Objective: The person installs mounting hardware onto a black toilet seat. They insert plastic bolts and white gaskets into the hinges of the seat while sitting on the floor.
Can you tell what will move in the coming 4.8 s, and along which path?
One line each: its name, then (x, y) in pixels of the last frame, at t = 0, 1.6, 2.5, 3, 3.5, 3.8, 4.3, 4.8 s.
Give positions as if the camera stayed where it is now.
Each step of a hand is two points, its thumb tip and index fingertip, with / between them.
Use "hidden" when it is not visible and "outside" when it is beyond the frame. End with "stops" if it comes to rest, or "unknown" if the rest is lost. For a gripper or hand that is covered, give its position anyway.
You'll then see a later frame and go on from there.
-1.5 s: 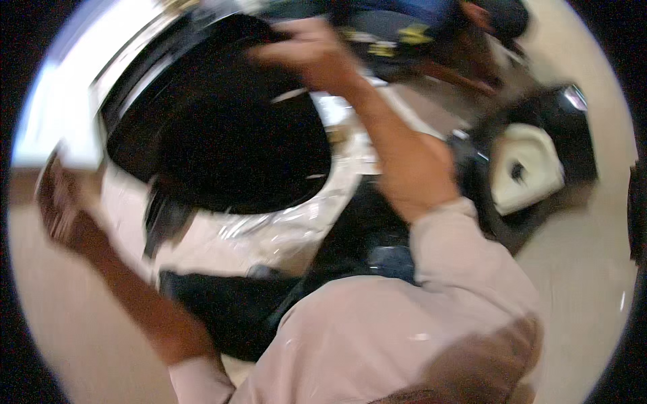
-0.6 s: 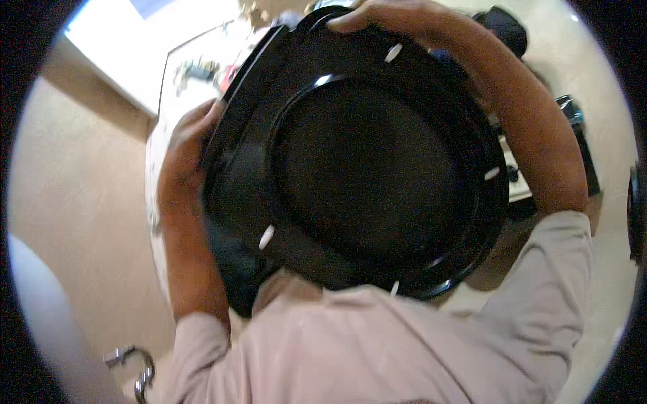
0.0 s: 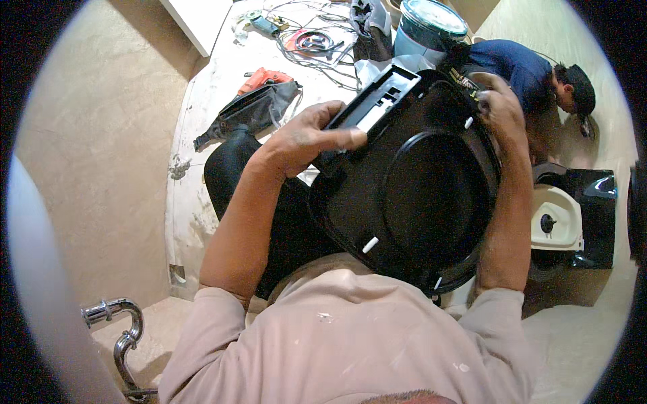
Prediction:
black toilet seat with lid: (409, 182) (434, 221) (457, 221) (465, 227) (474, 230) (479, 232) (486, 237) (496, 236)
white slotted mounting bracket: hidden (424, 156) (453, 171) (451, 184) (456, 184) (461, 187) (465, 192) (499, 165)
left hand: (363, 136)/(360, 128) (415, 162)/(419, 157) (424, 160)/(435, 155) (423, 171)/(433, 162) (452, 189)/(447, 166) (455, 187)/(454, 171) (453, 193)/(461, 177) (468, 200)/(474, 180)
right hand: (473, 77)/(467, 73) (466, 125)/(466, 110) (458, 175)/(465, 173) (470, 189)/(461, 180) (475, 190)/(467, 179) (477, 190)/(474, 184) (477, 197)/(479, 188) (503, 171)/(504, 163)

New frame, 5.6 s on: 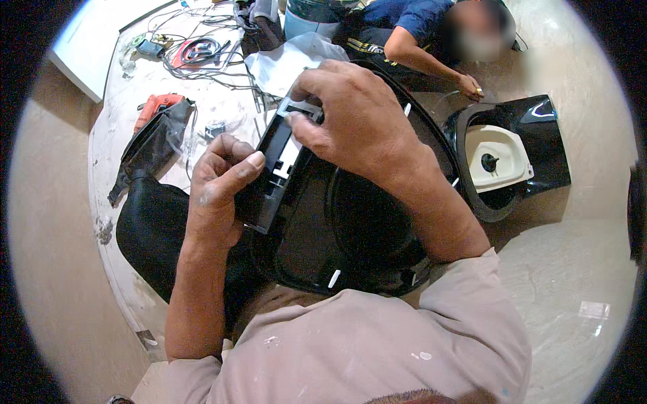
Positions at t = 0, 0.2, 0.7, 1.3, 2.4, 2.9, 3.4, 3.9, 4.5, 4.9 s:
black toilet seat with lid: (349, 192) (338, 193) (344, 193) (337, 188) (342, 192) (344, 192) (344, 192) (337, 202) (344, 195) (342, 195)
white slotted mounting bracket: (299, 110) (301, 112) (305, 119) (310, 101) (316, 109) (316, 102) (314, 107) (299, 127) (302, 117) (302, 117)
white plastic bolt: hidden hidden (344, 104) hidden hidden hidden hidden hidden (343, 98) (328, 102)
left hand: (258, 154)/(256, 148) (279, 139)/(286, 123) (305, 126)/(312, 117) (297, 112)/(310, 108) (313, 116)/(319, 111) (309, 111)/(315, 111) (303, 117)/(312, 101) (295, 140)/(298, 108) (294, 133)/(292, 107) (293, 132)/(292, 102)
right hand: (301, 113)/(310, 92) (304, 117)/(312, 73) (323, 121)/(320, 82) (321, 116)/(328, 109) (325, 109)/(332, 100) (319, 109)/(336, 95) (317, 115)/(330, 100) (307, 134)/(318, 117) (347, 86)/(346, 70) (335, 98)/(337, 90)

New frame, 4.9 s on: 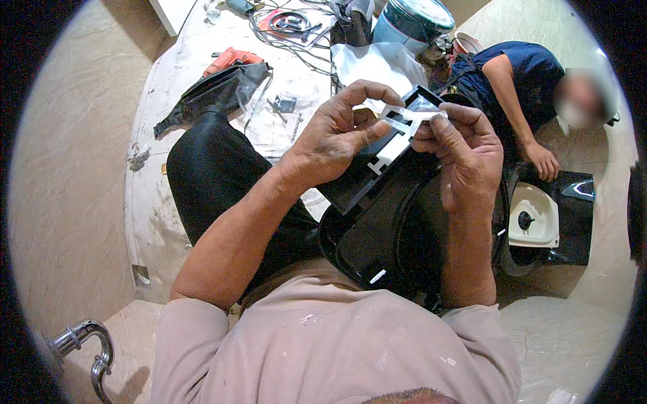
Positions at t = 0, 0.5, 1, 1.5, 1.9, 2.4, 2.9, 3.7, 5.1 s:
white plastic bolt: (429, 116) (395, 114) (413, 119) (427, 115) (421, 112) (418, 108) (413, 103) (411, 114) (407, 112)
left hand: (388, 130)/(395, 103) (391, 129)/(397, 99) (392, 135)/(401, 109) (390, 132)/(402, 110) (402, 126)/(406, 100) (406, 129)/(404, 97) (401, 127)/(403, 108) stops
right hand: (437, 115)/(439, 109) (413, 131)/(421, 122) (421, 138)/(422, 114) (424, 121)/(425, 114) (422, 118)/(428, 110) (420, 115)/(423, 106) (416, 111)/(414, 104) (417, 117)/(413, 105) (419, 111)/(408, 99)

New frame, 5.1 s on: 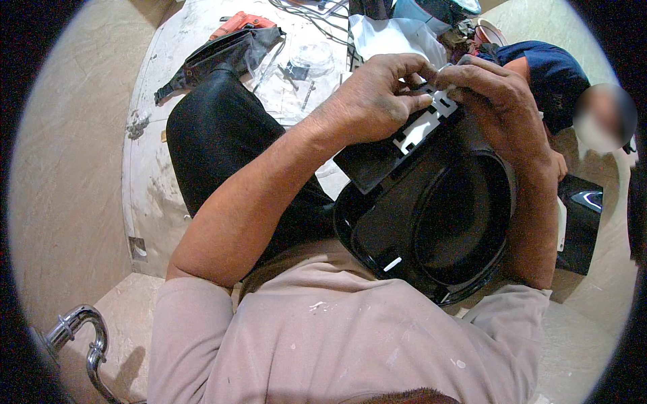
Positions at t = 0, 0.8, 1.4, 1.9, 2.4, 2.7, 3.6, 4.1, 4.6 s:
white slotted mounting bracket: (441, 102) (443, 105) (460, 87) (450, 92) (444, 90) (449, 90) (441, 97) (445, 104) (442, 104)
white plastic bolt: (441, 91) (452, 109) (477, 85) (463, 96) (465, 90) (466, 90) (452, 91) (448, 93) (444, 91)
left hand: (428, 103)/(432, 86) (431, 107)/(442, 76) (430, 102)/(438, 69) (445, 110)/(449, 71) (440, 111)/(446, 68) (442, 114)/(449, 70) (435, 111)/(432, 77) (440, 107)/(440, 82) (436, 104)/(437, 83)
right hand: (454, 92)/(444, 78) (472, 118)/(469, 107) (481, 88)/(476, 76) (474, 98)/(469, 84) (473, 94)/(470, 82) (476, 97)/(477, 84) (474, 92)/(465, 77) (464, 86)/(454, 76) (457, 86)/(449, 77)

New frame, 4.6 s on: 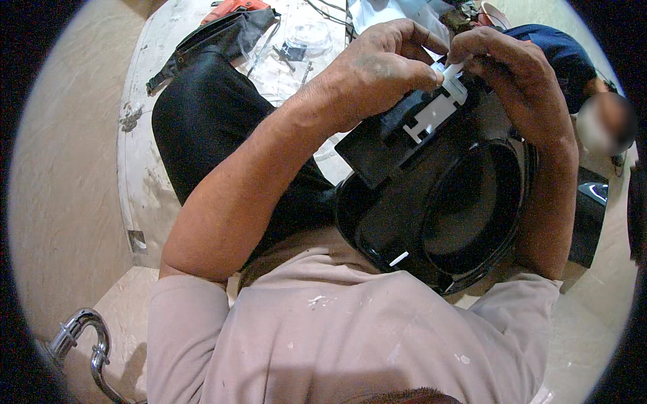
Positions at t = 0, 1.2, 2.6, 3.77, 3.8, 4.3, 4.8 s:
black toilet seat with lid: (441, 178) (443, 175) (437, 172) (428, 174) (428, 174) (432, 173) (433, 172)
white plastic bolt: (453, 70) (452, 66) (447, 63) (430, 70) (424, 70) (441, 64) (452, 59)
left hand: (444, 83)/(444, 60) (440, 76)/(435, 71) (444, 91)/(441, 78) (443, 98)/(451, 49) (441, 96)/(451, 48) (443, 86)/(449, 54) (451, 71)/(452, 70)
right hand: (468, 65)/(459, 54) (464, 59)/(455, 50) (475, 54)/(473, 35) (459, 92)/(474, 69) (456, 98)/(472, 72) (462, 98)/(472, 82) (460, 90)/(468, 77)

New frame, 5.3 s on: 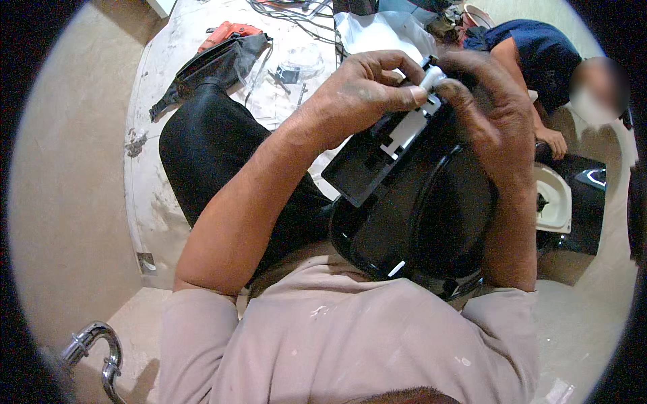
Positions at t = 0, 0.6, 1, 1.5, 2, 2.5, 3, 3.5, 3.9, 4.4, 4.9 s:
black toilet seat with lid: (421, 184) (408, 150) (396, 38) (319, 66) (296, 84) (302, 88) (302, 88) (302, 88) (302, 88) (303, 85) (315, 61)
white slotted mounting bracket: (431, 99) (329, 39) (292, 25) (264, 18) (249, 44) (251, 45) (251, 45) (251, 45) (251, 45) hidden hidden
white plastic bolt: (431, 79) hidden hidden hidden (243, 42) (245, 39) (245, 39) (245, 39) (245, 39) hidden hidden
dark grey waist bag: (212, 67) (212, 67) (212, 67) (212, 67) (212, 67) (212, 67) (212, 67) (212, 67) (210, 63) (200, 51) (181, 61)
left hand: (428, 98)/(426, 88) (391, 17)/(391, 12) outside (264, 24)/(258, 28) (246, 53)/(244, 52) (184, 81)/(182, 73) (191, 198)/(180, 198) (201, 106)/(183, 98) (187, 70)/(186, 67) (192, 61)/(186, 48) (208, 67)/(208, 46)
right hand: (453, 85)/(454, 56) (508, 122)/(522, 93) unknown

